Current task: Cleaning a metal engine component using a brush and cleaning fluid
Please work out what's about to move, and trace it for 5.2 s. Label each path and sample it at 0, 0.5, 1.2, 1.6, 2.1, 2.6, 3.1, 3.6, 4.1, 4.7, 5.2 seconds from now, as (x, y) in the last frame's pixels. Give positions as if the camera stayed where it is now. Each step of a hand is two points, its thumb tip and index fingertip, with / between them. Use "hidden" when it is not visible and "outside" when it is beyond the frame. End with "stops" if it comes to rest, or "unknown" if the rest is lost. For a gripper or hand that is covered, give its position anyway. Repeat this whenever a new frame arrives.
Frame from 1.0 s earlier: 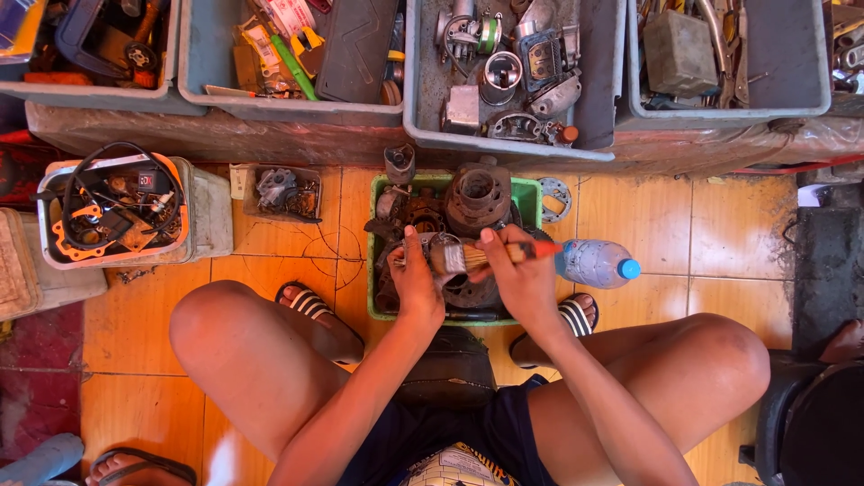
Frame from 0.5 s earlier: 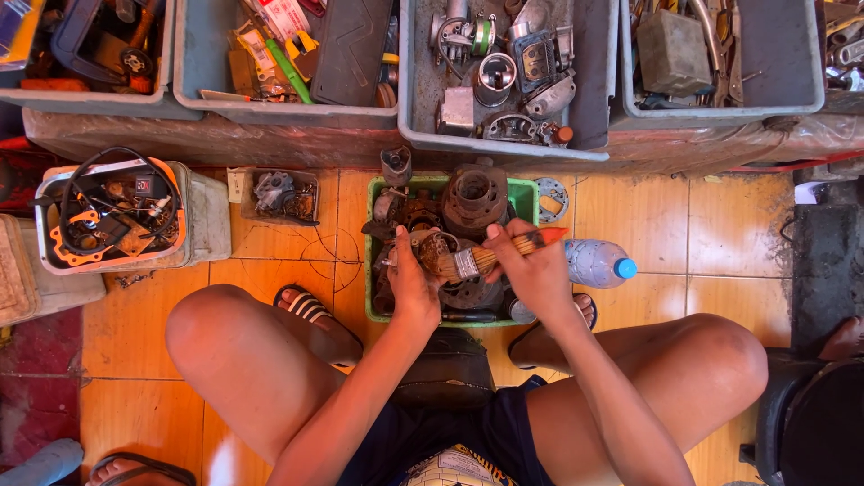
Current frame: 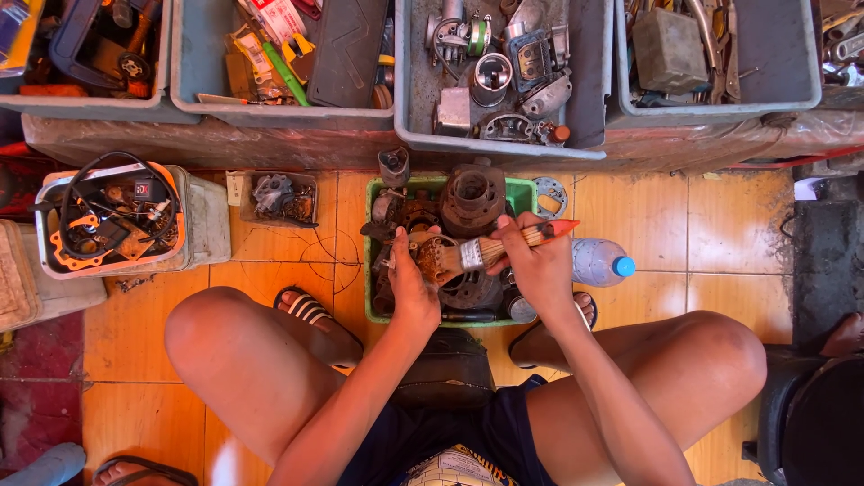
wooden paintbrush with red tip: (508, 243) (498, 252) (502, 246) (505, 243) (509, 242) (513, 237) (522, 228) (507, 248) (523, 230) (533, 224) (518, 238)
left hand: (404, 218)/(398, 246) (390, 220)/(382, 261) (385, 212)/(380, 253) (392, 216)/(390, 251) (404, 211)/(393, 244) (405, 206)/(391, 242) (411, 204)/(395, 239) (413, 210)/(397, 240) (416, 213)/(403, 234) (419, 216)/(407, 234) (420, 230)/(408, 245)
right hand: (498, 219)/(491, 244) (495, 228)/(487, 253) (504, 220)/(492, 245) (499, 220)/(491, 244) (506, 223)/(495, 244) (509, 212)/(498, 235) (519, 206)/(503, 225) (501, 225)/(491, 246) (528, 203)/(511, 227) (534, 199)/(517, 222) (505, 213)/(501, 241)

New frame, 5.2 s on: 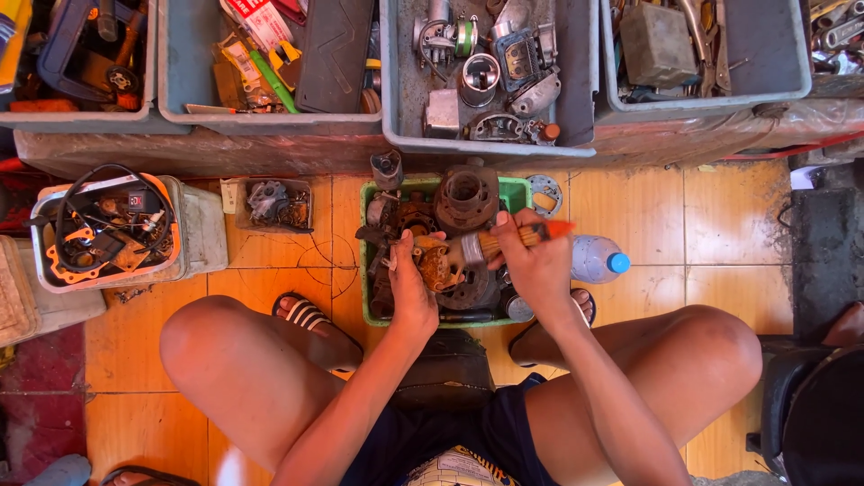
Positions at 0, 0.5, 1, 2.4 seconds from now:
wooden paintbrush with red tip: (508, 239) (497, 251) (492, 248) (486, 242)
small rusty metal engine component: (433, 263) (431, 262) (432, 263) (456, 281)
left hand: (411, 234)/(402, 249) (408, 228)/(394, 248) (412, 215)/(388, 247) (443, 265)/(449, 263)
right hand: (493, 215)/(491, 243) (491, 227)/(489, 254) (479, 229)/(478, 253) (471, 225)/(458, 217)

